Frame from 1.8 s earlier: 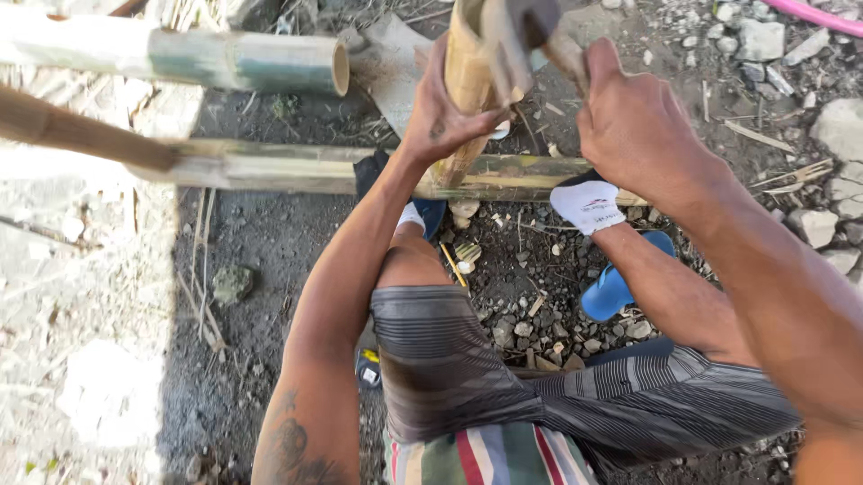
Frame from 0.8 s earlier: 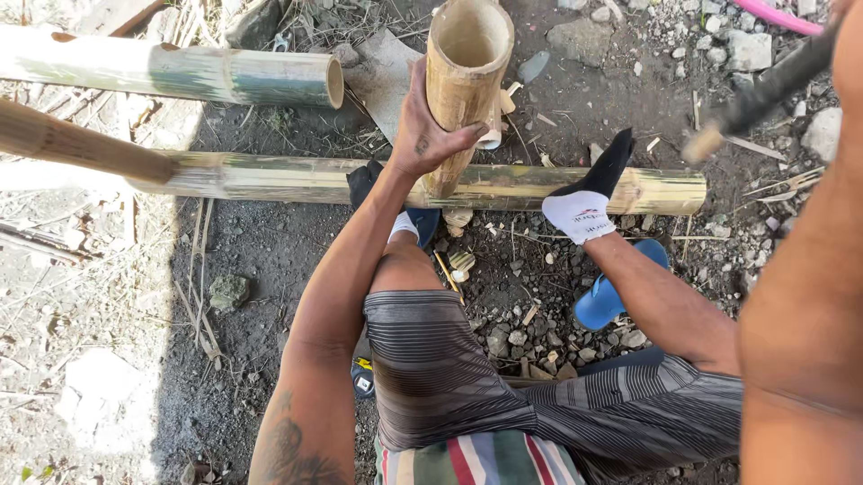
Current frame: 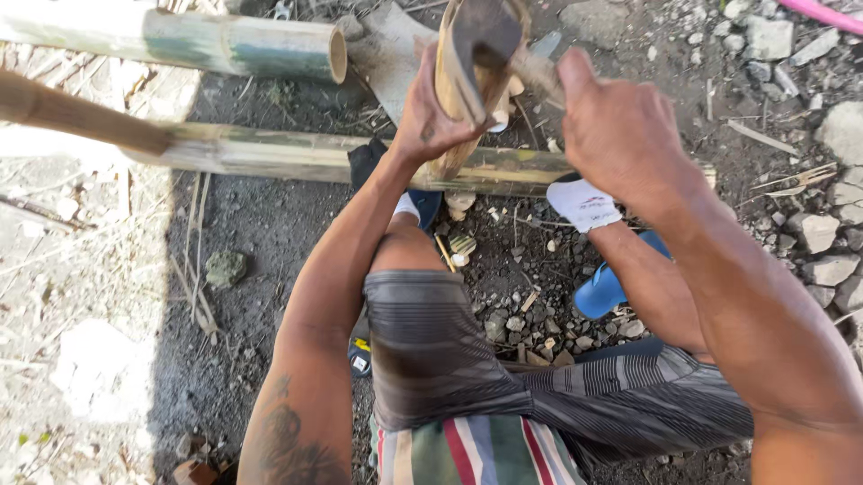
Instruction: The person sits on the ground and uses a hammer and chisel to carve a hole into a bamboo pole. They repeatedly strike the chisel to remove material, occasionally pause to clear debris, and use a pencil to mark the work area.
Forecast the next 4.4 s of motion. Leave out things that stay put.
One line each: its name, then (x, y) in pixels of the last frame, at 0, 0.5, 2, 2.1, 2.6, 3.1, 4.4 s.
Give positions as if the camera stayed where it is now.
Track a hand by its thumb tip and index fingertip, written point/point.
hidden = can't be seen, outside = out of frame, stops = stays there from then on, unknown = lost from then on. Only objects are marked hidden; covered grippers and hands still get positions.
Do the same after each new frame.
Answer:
claw hammer: (529, 67) (530, 83) (563, 97) (642, 54) (545, 69) (541, 100) (500, 273)
right hand: (566, 117)/(574, 93) (568, 119)/(577, 99) (557, 150)/(567, 141) (622, 104)/(637, 94) (588, 114)/(599, 89) (546, 145)/(559, 129) (550, 208)/(579, 177)

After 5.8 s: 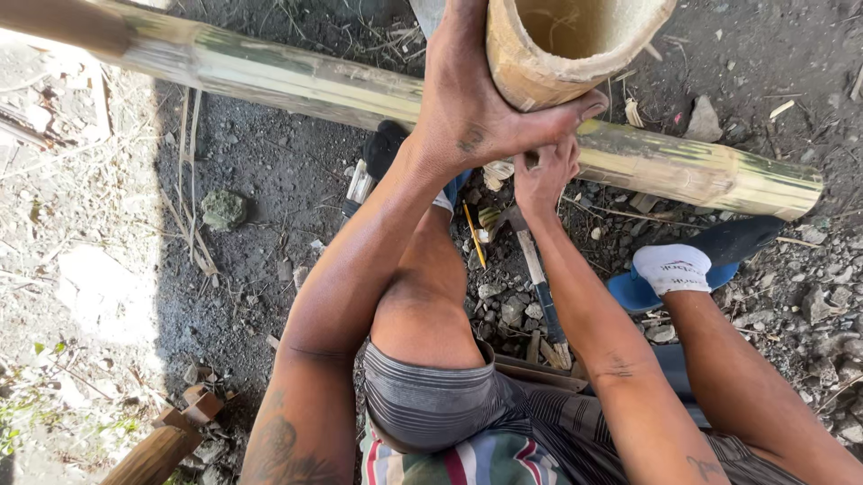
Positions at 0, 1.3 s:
thick bamboo post: (560, 54) (561, 32)
left hand: (591, 106)/outside (597, 71)/outside
right hand: (516, 148)/(539, 132) (535, 155)/(543, 148)

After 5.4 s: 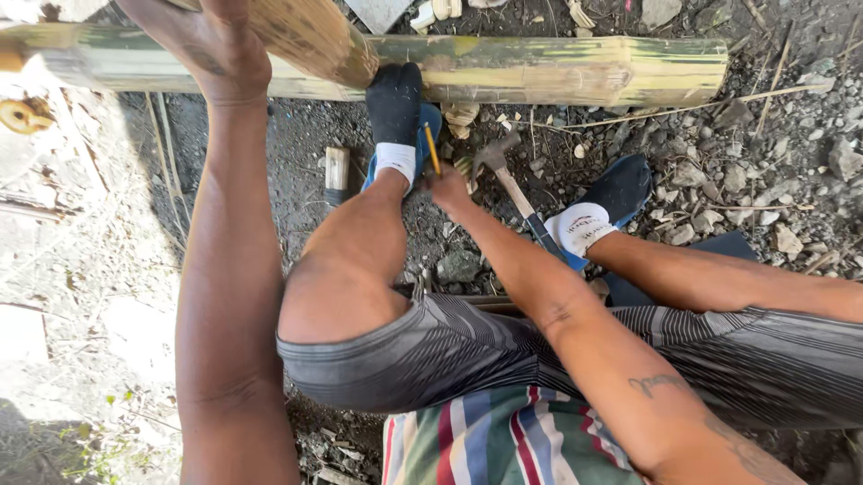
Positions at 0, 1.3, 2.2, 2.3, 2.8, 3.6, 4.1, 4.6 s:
thick bamboo post: (303, 34) outside outside outside outside stops
long green bamboo pole: (384, 65) (355, 46) stops
yellow pencil: (431, 148) (553, 62) outside outside (535, 1) (555, 131) outside hidden
slim pale bamboo tube: (485, 3) (485, 3) (485, 3) (485, 3) outside outside (521, 143) (521, 11)
left hand: outside (115, 25)/outside (142, 20)/outside (155, 23)/outside (254, 70)/(158, 59) (449, 38)/outside (501, 180)/(568, 119) (524, 113)/outside
right hand: (430, 164)/(427, 174) (526, 53)/(534, 54) outside outside outside (523, 130)/(545, 79) outside (520, 37)/outside

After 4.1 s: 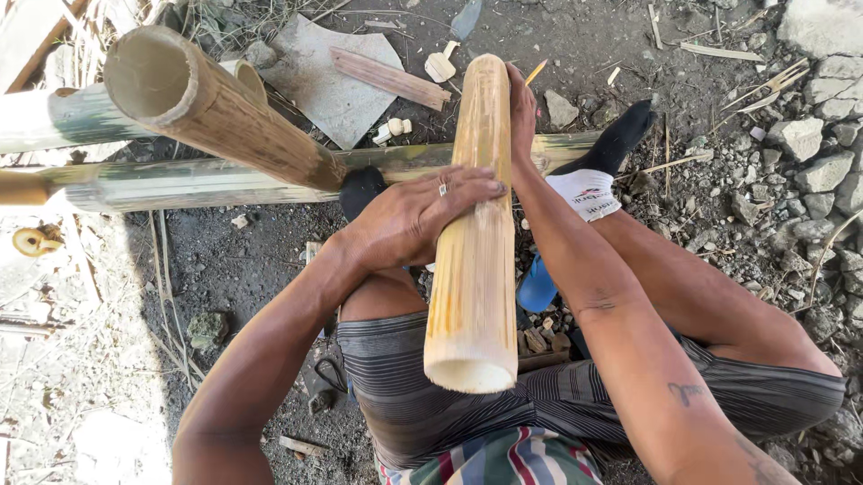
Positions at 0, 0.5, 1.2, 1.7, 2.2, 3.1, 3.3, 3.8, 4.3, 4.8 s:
slim pale bamboo tube: (476, 222) (459, 133) (500, 107) (515, 102) (515, 102) (504, 104) (509, 110) (528, 123) (539, 130) (528, 110)
left hand: (457, 235)/(491, 184) (464, 185)/(445, 92) (472, 168)/(444, 71) (485, 171)/(460, 72) (486, 166)/(461, 67) (492, 156)/(465, 73) (486, 162)/(461, 74) (485, 177)/(461, 87) (484, 182)/(465, 91) (483, 168)/(463, 86)
right hand: (497, 99)/(508, 70) (465, 151)/(477, 116) (461, 162)/(466, 135) (467, 152)/(467, 129) (467, 180)/(463, 153) (461, 165)/(458, 153) (485, 174)/(484, 164) (435, 214)/(440, 196) (456, 196)/(458, 171) (479, 171)/(483, 152)

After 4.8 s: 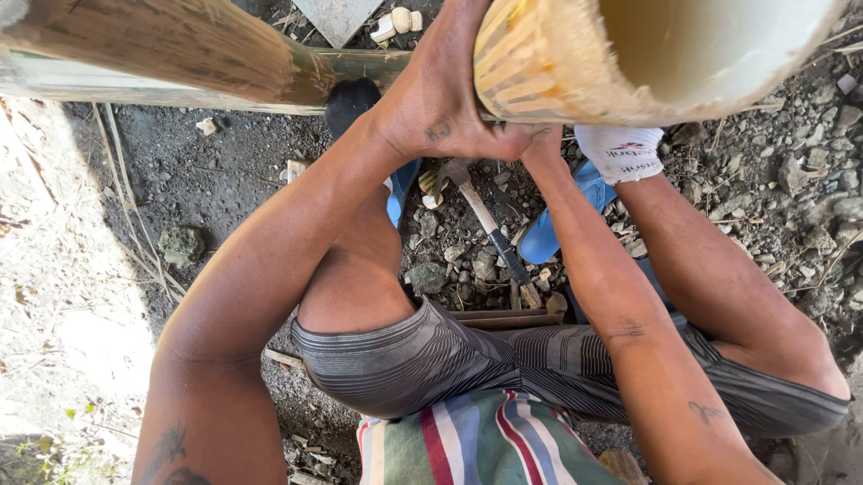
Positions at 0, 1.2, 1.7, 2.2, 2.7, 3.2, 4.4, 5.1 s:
claw hammer: (485, 218) (485, 218) (485, 218) (485, 218) (485, 218) (485, 218) (537, 145) (532, 141)
yellow pencil: hidden outside (450, 22) (498, 45) (533, 99) (513, 165) (506, 162) (506, 162)
slim pale bamboo tube: (620, 61) outside outside outside outside outside outside outside
wooden-handled chisel: (295, 171) (295, 171) (295, 171) (295, 171) (295, 171) (295, 171) (347, 38) (353, 11)
left hand: (525, 127)/outside (540, 72)/outside outside outside unknown
right hand: (506, 98)/(515, 73) (408, 35)/(410, 37) (461, 22)/(445, 10) (484, 41)/(481, 62) (515, 94)/(519, 108) (503, 192)/(515, 190) (529, 154)/(527, 157) (521, 153)/(521, 159)

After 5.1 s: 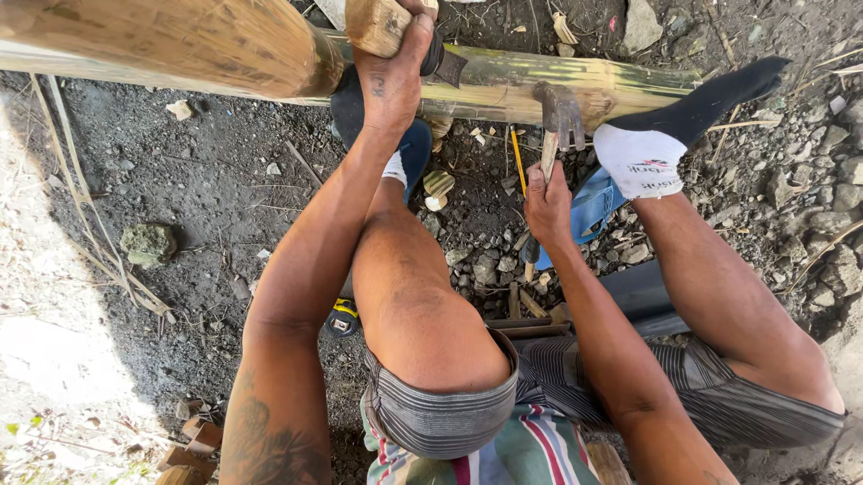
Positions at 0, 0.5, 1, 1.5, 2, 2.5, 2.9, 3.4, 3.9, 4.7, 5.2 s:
claw hammer: (549, 162) (552, 162) (691, 74) outside outside outside (420, 17) outside (570, 130) (598, 186) (675, 205)
wooden-handled chisel: (405, 38) (422, 56) (388, 62) (366, 35) (368, 42) (370, 39) (384, 66) (392, 59) (411, 16) (546, 38) (627, 51)
left hand: (425, 28)/(419, 15) (475, 38)/(465, 31) (455, 25)/(449, 19) (434, 0)/outside (439, 7)/(438, 1) (434, 18)/(430, 9) (442, 38)/(439, 25) (441, 36)/(433, 20) outside unknown
right hand: (534, 170)/(532, 175) (537, 170)/(537, 177) (680, 19)/(679, 2) outside outside outside (489, 14)/(492, 1) (509, 48)/(500, 16) (553, 168)/(561, 162) (569, 205)/(575, 204) (630, 225)/(640, 222)

